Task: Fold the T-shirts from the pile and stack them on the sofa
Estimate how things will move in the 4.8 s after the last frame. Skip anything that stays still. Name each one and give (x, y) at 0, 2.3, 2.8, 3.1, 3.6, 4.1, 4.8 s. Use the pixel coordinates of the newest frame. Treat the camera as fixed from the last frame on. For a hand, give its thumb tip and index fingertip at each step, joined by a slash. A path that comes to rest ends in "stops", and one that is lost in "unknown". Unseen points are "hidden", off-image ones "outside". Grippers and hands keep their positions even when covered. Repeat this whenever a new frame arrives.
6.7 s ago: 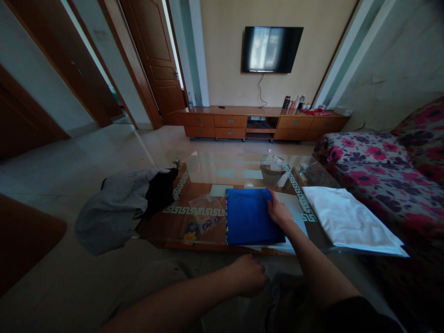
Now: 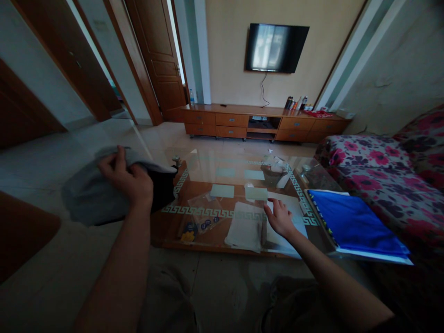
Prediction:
gray T-shirt: (104, 190) (237, 221) (232, 230) (234, 231) (244, 234) stops
left hand: (137, 165)/(127, 152) (227, 205)/(220, 192) (237, 213)/(238, 202) (237, 216)/(238, 208) (239, 231)/(232, 238) (228, 199)/(229, 188) (232, 195)/(232, 197)
right hand: (267, 206)/(268, 201) (260, 211)/(258, 210) (255, 219)/(250, 222) (266, 221)/(274, 214) (274, 204)/(270, 201) (269, 209)/(260, 204) (274, 203)/(268, 199)

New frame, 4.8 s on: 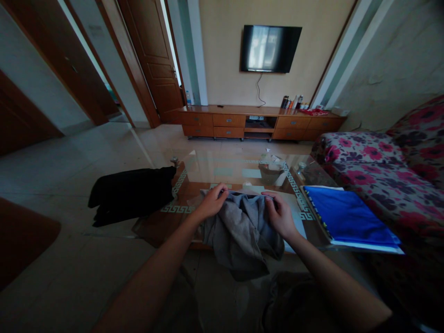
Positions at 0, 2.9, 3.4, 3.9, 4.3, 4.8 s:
gray T-shirt: (242, 228) (252, 229) (242, 207) (242, 212) stops
left hand: (228, 192)/(229, 194) (103, 147)/(112, 140) (186, 150)/(189, 145) (208, 171)/(209, 164) (226, 179)/(228, 174) (221, 177)/(220, 173)
right hand: (268, 198)/(263, 195) (407, 163)/(400, 169) (317, 159)/(317, 163) (288, 175)/(292, 171) (266, 178)/(266, 175) (266, 177)/(269, 176)

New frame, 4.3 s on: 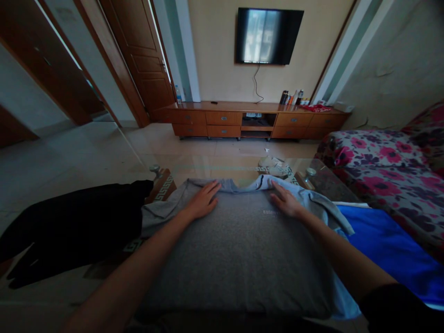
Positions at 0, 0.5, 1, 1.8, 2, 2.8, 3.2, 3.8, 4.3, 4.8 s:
gray T-shirt: (243, 247) (241, 244) (235, 249) (233, 247) (232, 245) (230, 245) (228, 246) (235, 249) (241, 247) (237, 246)
left hand: (217, 200)/(221, 191) (211, 196)/(210, 189) (196, 215)/(195, 202) (156, 226)/(159, 227) (153, 223)/(162, 214) (148, 216)/(148, 207) (148, 202)/(150, 199) (202, 221)/(208, 211) (216, 220)/(214, 214) (195, 224)/(196, 209)
right hand: (272, 196)/(271, 191) (271, 195)/(275, 192) (273, 214)/(280, 202) (269, 242)/(271, 230) stops

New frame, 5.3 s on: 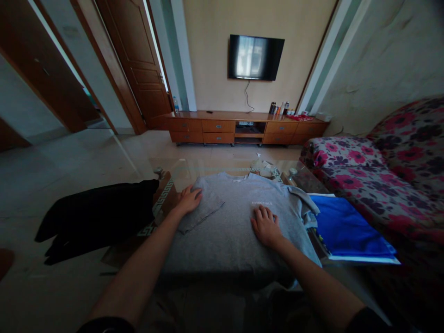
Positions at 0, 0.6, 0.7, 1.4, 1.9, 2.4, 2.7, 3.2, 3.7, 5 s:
left hand: (200, 195)/(200, 190) (193, 184)/(193, 179) (197, 182)/(194, 179) (197, 179)/(196, 178) (191, 183)/(191, 178) unknown
right hand: (253, 220)/(255, 211) (252, 218)/(254, 209) (252, 217)/(254, 209) (251, 216)/(253, 208) (251, 217)/(253, 208) (251, 217)/(253, 209) (251, 217)/(253, 209) (250, 217)/(252, 209) (250, 218)/(252, 209) (273, 207)/(277, 198)

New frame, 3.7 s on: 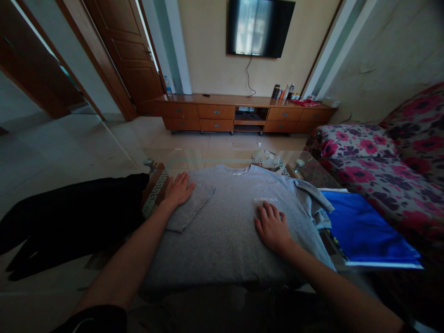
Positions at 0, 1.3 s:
left hand: (194, 184)/(191, 176) (183, 213)/(181, 198)
right hand: (257, 219)/(259, 208) (285, 208)/(289, 197)

